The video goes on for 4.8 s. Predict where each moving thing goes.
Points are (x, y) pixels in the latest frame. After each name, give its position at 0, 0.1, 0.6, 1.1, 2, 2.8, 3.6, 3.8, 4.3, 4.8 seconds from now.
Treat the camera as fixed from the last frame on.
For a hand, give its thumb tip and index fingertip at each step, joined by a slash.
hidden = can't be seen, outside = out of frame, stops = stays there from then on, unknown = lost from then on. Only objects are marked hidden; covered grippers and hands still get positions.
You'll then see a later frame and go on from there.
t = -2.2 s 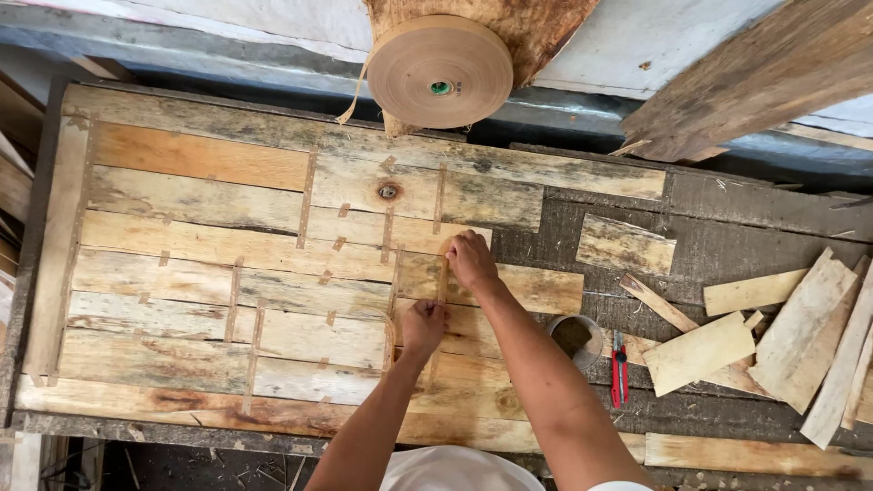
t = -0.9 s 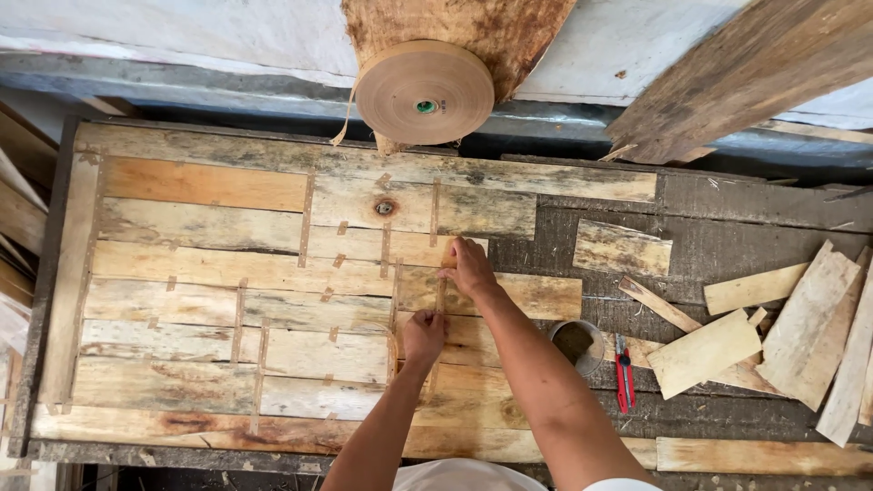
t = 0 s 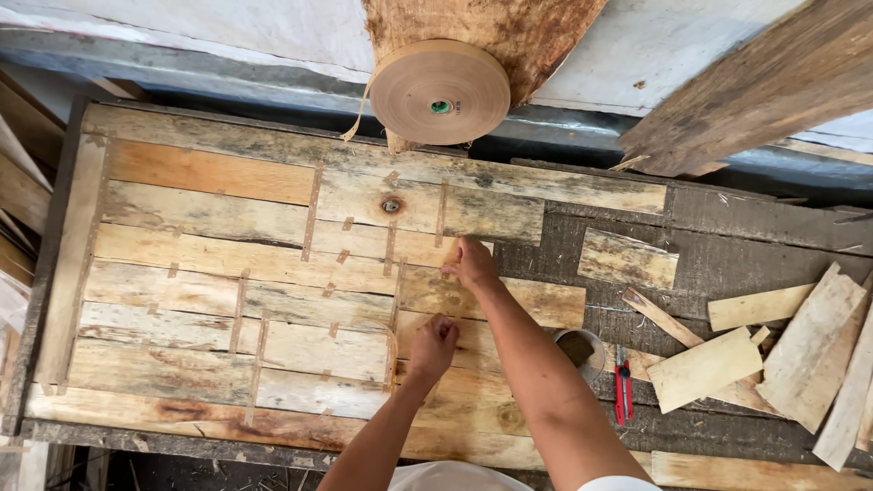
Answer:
strip of brown paper tape: (435, 366) (433, 374) (422, 311) (422, 313) (444, 334) (463, 341) (459, 338) stops
left hand: (455, 327)/(451, 333) (447, 323)/(446, 328) (427, 308)/(425, 317) (425, 309)/(425, 317) (445, 347)/(448, 356) (463, 352)/(464, 359) stops
right hand: (442, 268)/(461, 257) (441, 268)/(461, 258) (440, 265)/(462, 255) (442, 275)/(460, 256) (464, 297)/(471, 299) (490, 306)/(487, 320) (472, 318)/(484, 322) (464, 318)/(477, 322) (460, 318)/(473, 325) (456, 322)/(475, 325)

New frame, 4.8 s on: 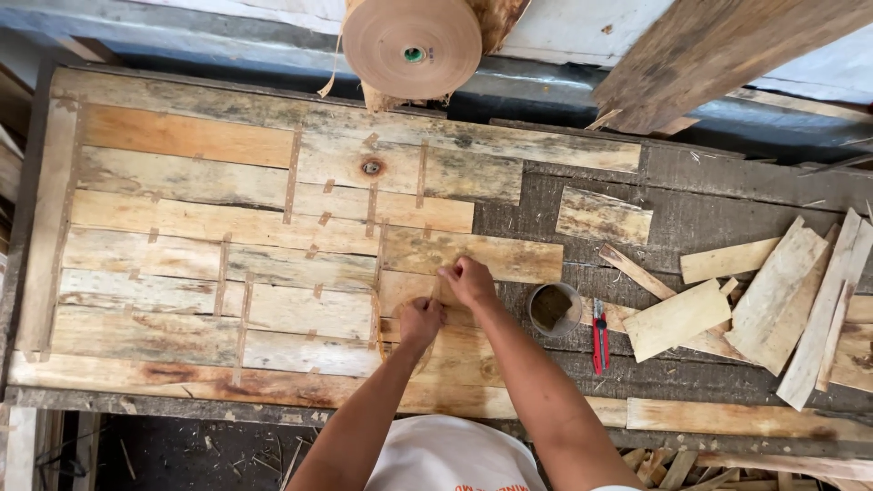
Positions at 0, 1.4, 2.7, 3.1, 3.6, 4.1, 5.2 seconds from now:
strip of brown paper tape: (435, 289) (374, 299) (530, 339) (576, 314) (574, 307) (560, 313) (538, 328)
left hand: (437, 300)/(441, 311) (370, 303)/(379, 305) (517, 351)/(509, 352) (552, 332)/(541, 336) (556, 321)/(539, 331) (550, 332)/(533, 343) (515, 355)/(501, 369)
right hand: (437, 272)/(456, 275) (452, 266)/(459, 278) (555, 325)/(556, 332) (603, 313)/(617, 305) (559, 317)/(606, 301) (564, 305)/(598, 301) (570, 302)/(571, 302)

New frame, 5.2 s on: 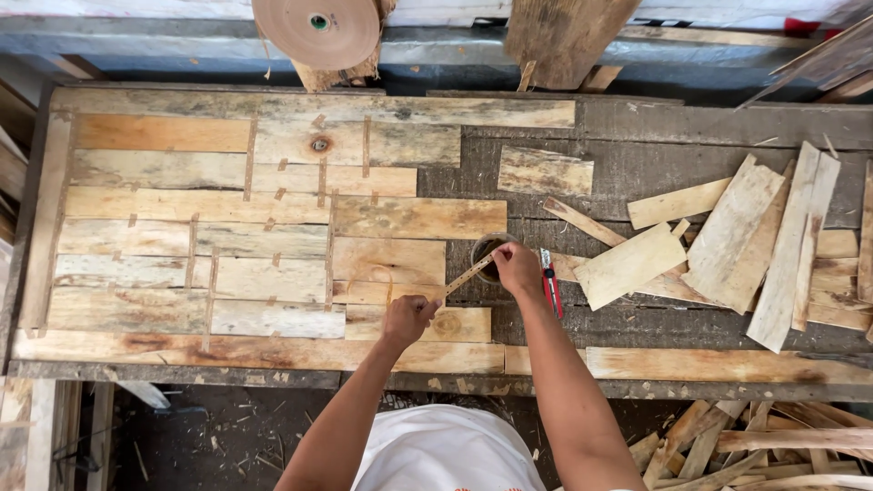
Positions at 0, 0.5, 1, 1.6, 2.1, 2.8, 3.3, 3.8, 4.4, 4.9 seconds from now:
strip of brown paper tape: (464, 278) (417, 306) (350, 387) (333, 349) (338, 345) (334, 340) (335, 341) (335, 340) (329, 339) (333, 349)
left hand: (439, 301)/(429, 319) (424, 368)/(416, 351) (333, 364)/(312, 333) (340, 368)/(342, 366) (340, 380)/(343, 365) (333, 381)/(329, 373) (332, 380)/(329, 370) (333, 379)/(329, 370) (320, 351)/(326, 317) (315, 351)/(327, 318)
right hand: (494, 252)/(498, 254) (450, 267)/(455, 265) (360, 328)/(368, 329) (332, 324)/(343, 324) (339, 304)/(348, 305) (334, 298)/(342, 296) (337, 297)/(345, 296) (338, 298)/(345, 295) (342, 300)/(350, 296) (344, 335)/(354, 324)

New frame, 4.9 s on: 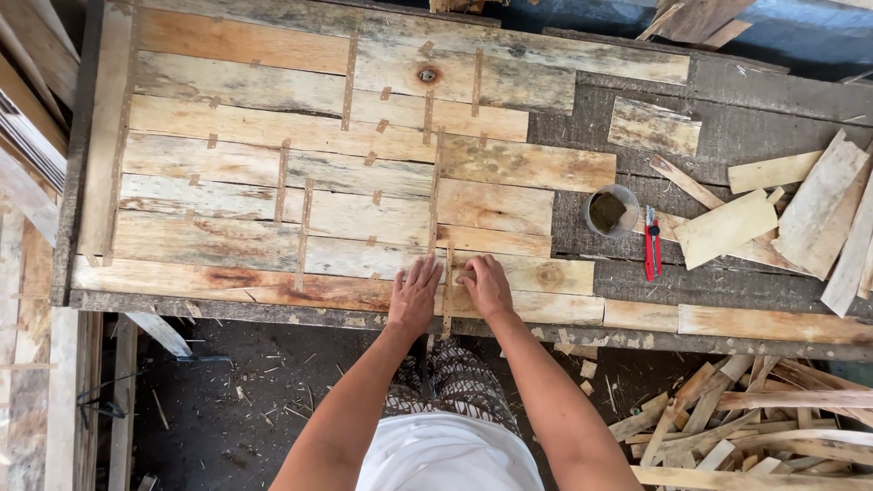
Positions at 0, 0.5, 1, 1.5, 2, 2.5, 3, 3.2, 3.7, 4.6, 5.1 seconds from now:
left hand: (426, 294)/(438, 262) (431, 278)/(449, 243) (439, 267)/(452, 246) (439, 259)/(450, 247) (449, 256)/(448, 247) (449, 261)/(449, 247) (450, 265)/(450, 243) (450, 268)/(450, 243) (450, 268)/(443, 243) (444, 264)/(446, 247) (443, 265)/(445, 249)
right hand: (458, 279)/(469, 269) (458, 282)/(467, 269) (462, 257)/(469, 265) (459, 255)/(468, 264) (457, 254)/(468, 263) (457, 255)/(469, 266) (458, 252)/(469, 263) (459, 251)/(467, 270) (451, 250)/(476, 264) (447, 273)/(472, 263) (446, 284)/(468, 259)

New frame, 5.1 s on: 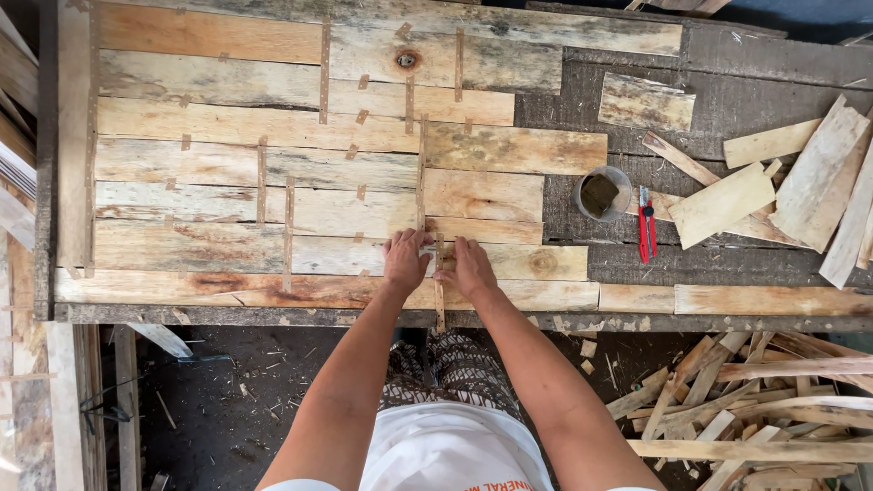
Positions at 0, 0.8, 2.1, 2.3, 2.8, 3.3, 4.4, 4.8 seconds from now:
left hand: (429, 259)/(429, 242) (427, 263)/(428, 244) (433, 274)/(423, 238) (433, 273)/(425, 239) (432, 271)/(422, 241) (422, 269)/(419, 247) (439, 301)/(428, 306) (442, 306)/(436, 312)
right hand: (433, 279)/(454, 251) (432, 281)/(453, 246) (434, 246)/(446, 246) (432, 239)/(456, 253) (432, 230)/(459, 248) (427, 259)/(452, 250) (426, 286)/(448, 259) (425, 291)/(454, 247)

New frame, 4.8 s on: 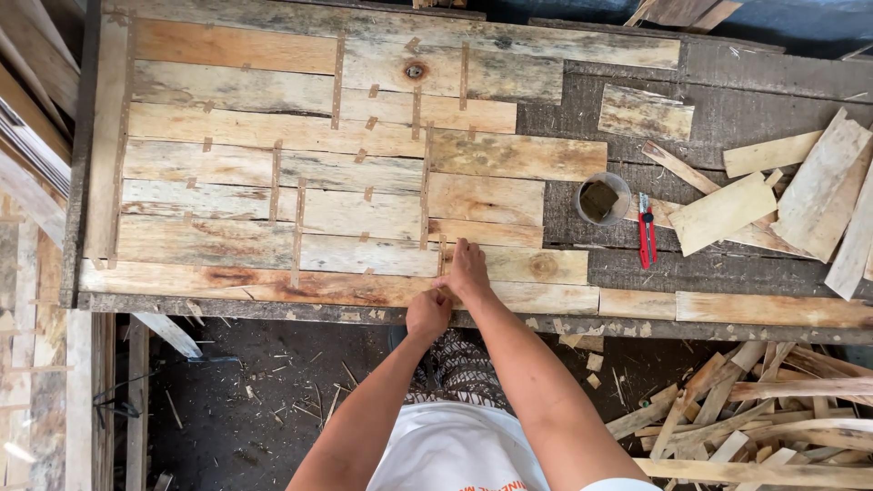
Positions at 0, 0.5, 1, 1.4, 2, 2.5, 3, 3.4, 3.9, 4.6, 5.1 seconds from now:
strip of brown paper tape: (441, 288) (441, 303) (446, 296) (490, 280) (592, 225) (589, 212) (587, 235) (504, 248) (470, 238) stops
left hand: (449, 300)/(444, 307) (445, 310)/(440, 314) (447, 297)/(445, 297) (487, 287)/(484, 292) (583, 238)/(573, 250) (583, 220)/(573, 230) (585, 240)/(577, 245) (507, 244)/(505, 249) (471, 256)/(470, 263) stops
right hand: (432, 285)/(462, 243) (432, 289)/(455, 250) (452, 291)/(450, 292) (499, 272)/(500, 279) (596, 221)/(599, 219) (599, 209)/(635, 187) (594, 201)/(624, 191) (592, 188)/(596, 184) (481, 212)/(484, 213) (471, 218)/(484, 216) (470, 218)/(485, 215)

